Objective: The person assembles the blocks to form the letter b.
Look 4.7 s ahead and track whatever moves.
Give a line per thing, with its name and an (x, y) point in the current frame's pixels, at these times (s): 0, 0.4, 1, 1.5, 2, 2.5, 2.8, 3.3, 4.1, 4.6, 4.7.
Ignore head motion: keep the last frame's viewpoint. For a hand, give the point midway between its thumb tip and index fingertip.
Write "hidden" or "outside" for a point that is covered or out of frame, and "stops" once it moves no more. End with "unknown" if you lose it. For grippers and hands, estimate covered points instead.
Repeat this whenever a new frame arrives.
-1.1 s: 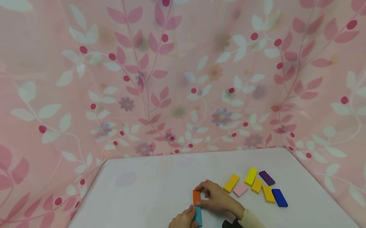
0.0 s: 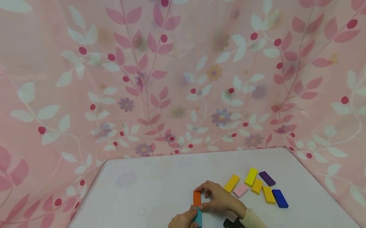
long golden-yellow block: (232, 183) (232, 183) (232, 183) (232, 183) (232, 183) (232, 183) (232, 183) (231, 183) (223, 176) (212, 170) (209, 170)
right hand: (196, 200) (196, 200) (195, 200) (196, 201) (196, 201) (206, 187) (224, 179) (229, 183) (222, 176) (210, 170) (208, 171)

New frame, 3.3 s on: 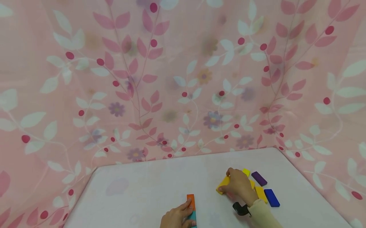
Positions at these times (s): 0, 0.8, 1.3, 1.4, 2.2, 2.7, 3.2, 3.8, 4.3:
long golden-yellow block: (224, 185) (216, 177) (205, 173) (201, 173) (188, 182) stops
right hand: (222, 185) (215, 178) (204, 173) (201, 173) (186, 183) stops

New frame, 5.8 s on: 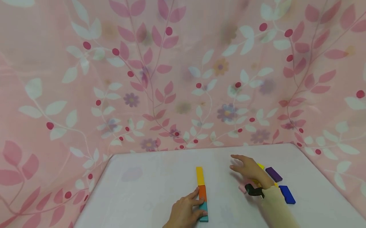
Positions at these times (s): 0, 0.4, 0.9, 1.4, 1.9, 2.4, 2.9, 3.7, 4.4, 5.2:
bright lemon-yellow block: (261, 167) (257, 174) (255, 173) (247, 168) (236, 163) (223, 158) (213, 156) (200, 157) (196, 158) (196, 159)
right hand: (229, 163) (254, 171) (258, 174) (248, 170) (237, 164) (224, 160) (213, 158) (201, 159) (198, 160) (197, 161)

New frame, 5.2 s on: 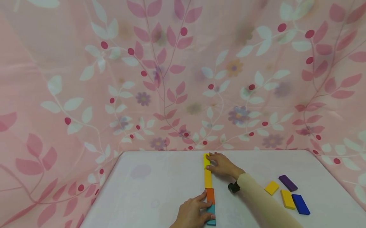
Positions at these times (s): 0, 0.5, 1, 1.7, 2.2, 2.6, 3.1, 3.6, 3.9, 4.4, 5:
right hand: (206, 163) (204, 169) (206, 173) (206, 173) stops

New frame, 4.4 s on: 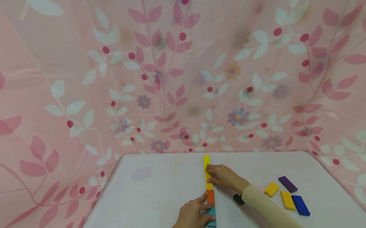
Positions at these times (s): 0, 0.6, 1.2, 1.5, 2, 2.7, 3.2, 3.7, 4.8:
pink block: (260, 189) (260, 189) (260, 189) (260, 189) (260, 189) (255, 190) (249, 187) (243, 185) (226, 179)
right hand: (205, 177) (206, 177) (224, 175) (247, 181) (264, 192) (256, 191) (250, 187) (245, 185) (229, 179)

